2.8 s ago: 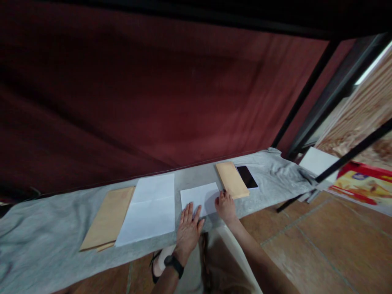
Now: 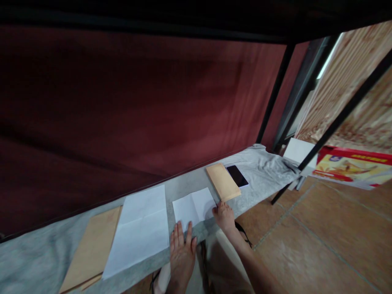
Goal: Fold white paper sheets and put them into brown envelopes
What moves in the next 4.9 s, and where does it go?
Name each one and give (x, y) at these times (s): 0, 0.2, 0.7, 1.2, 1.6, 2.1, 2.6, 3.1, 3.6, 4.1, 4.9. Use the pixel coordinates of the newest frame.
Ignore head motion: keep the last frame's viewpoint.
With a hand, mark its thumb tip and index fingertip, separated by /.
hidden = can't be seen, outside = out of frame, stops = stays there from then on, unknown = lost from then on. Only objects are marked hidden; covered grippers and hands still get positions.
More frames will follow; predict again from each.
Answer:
folded white paper: (194, 207) (194, 205) (191, 197) (196, 212) (197, 211) (197, 213) (198, 215) (197, 211) (196, 208) stops
left hand: (192, 239)/(190, 223) (192, 239)/(190, 223) (186, 243)/(181, 227) (190, 226)/(194, 218) (203, 214)/(203, 203) (191, 243)/(193, 227) (188, 239)/(193, 235) (186, 223)/(187, 228) (184, 212)/(185, 216) (184, 207)/(184, 210) (183, 207)/(183, 210)
right hand: (217, 210)/(218, 206) (211, 207)/(212, 210) (205, 206)/(202, 206) (219, 231)/(206, 223) (214, 233)/(204, 222) (213, 230)/(206, 226) (217, 229)/(211, 228) (212, 214)/(213, 218) (209, 204)/(210, 208) (207, 201)/(211, 203) (204, 204)/(201, 199)

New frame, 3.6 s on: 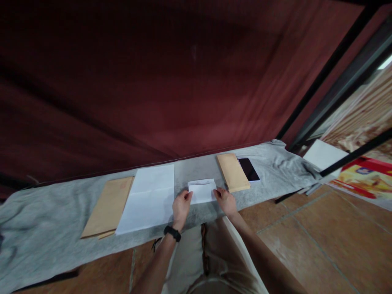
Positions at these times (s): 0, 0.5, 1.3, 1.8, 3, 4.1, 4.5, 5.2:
left hand: (191, 193)/(191, 197) (190, 189)/(190, 191) (190, 188)/(189, 191) (190, 188)/(189, 191) (200, 195)/(196, 184) (193, 197)/(189, 187) (203, 200)/(201, 188) (195, 203)/(190, 192)
right hand: (215, 191)/(216, 194) (214, 188)/(217, 190) (211, 190)/(208, 185) (204, 196)/(205, 186) (208, 191)/(209, 183) (211, 192)/(212, 182) (212, 192)/(213, 182) (213, 195)/(214, 184)

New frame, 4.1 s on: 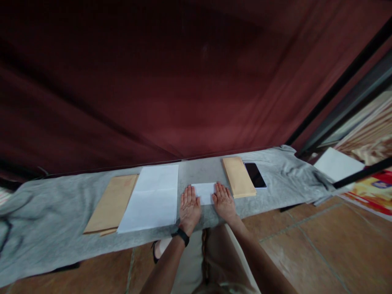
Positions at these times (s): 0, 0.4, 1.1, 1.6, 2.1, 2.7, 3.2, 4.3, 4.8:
left hand: (197, 199)/(193, 188) (207, 203)/(205, 191) (198, 206)/(193, 194) (196, 207)/(194, 195) unknown
right hand: (214, 196)/(216, 185) (215, 196)/(217, 186) (216, 199)/(218, 188) (209, 210)/(214, 197) (209, 206)/(211, 195) (211, 205)/(203, 208) (207, 205)/(206, 194) (205, 200)/(205, 189) (212, 200)/(214, 188)

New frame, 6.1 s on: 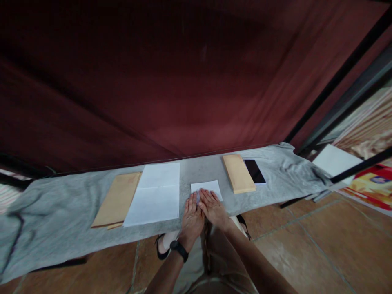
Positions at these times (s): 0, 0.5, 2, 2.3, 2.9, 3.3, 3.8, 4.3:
left hand: (200, 210)/(201, 197) (202, 209)/(199, 195) (201, 200)/(200, 187) (202, 200)/(199, 188) (197, 203)/(194, 192) (197, 200)/(195, 190) (200, 200)/(198, 197) (195, 203)/(197, 201)
right hand: (201, 204)/(199, 193) (210, 198)/(210, 187) (206, 197)/(204, 188) (208, 196)/(208, 186) (218, 197)/(221, 187) (219, 198)/(219, 190) (220, 200)/(220, 189) (222, 197)/(220, 196)

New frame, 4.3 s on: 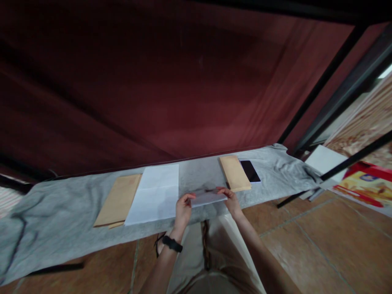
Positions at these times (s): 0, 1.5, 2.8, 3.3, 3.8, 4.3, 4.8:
brown envelope: (119, 200) (119, 200) (76, 203) (155, 204) (178, 206) (188, 207) (193, 215)
left hand: (193, 201)/(195, 199) (193, 211)/(193, 200) (69, 217)/(61, 221) (171, 215)/(164, 218) (186, 221)/(180, 221) (199, 231)/(196, 229) (197, 232)/(200, 202)
right hand: (220, 195)/(217, 195) (221, 203)/(216, 198) (221, 191)/(222, 186) (218, 198)/(219, 189) (201, 211)/(198, 209) (204, 209)/(202, 209) (210, 217)/(207, 216)

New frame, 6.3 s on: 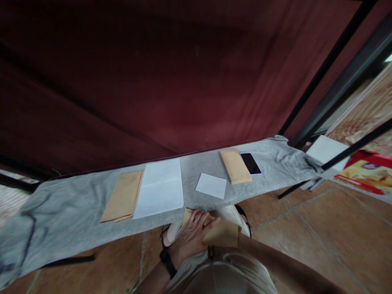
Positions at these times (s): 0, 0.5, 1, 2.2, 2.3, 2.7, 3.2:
folded white paper: (211, 185) (211, 185) (211, 185) (213, 184) (214, 184) (221, 178) (220, 191)
brown envelope: (211, 229) (208, 224) (197, 212) (178, 200) (178, 200) (178, 198) (180, 201)
left hand: (205, 241)/(218, 220) (198, 235)/(210, 215) (196, 220)/(207, 203) (184, 204)/(184, 185) (185, 205)/(184, 185) (187, 205)/(183, 184) (188, 205)/(186, 186)

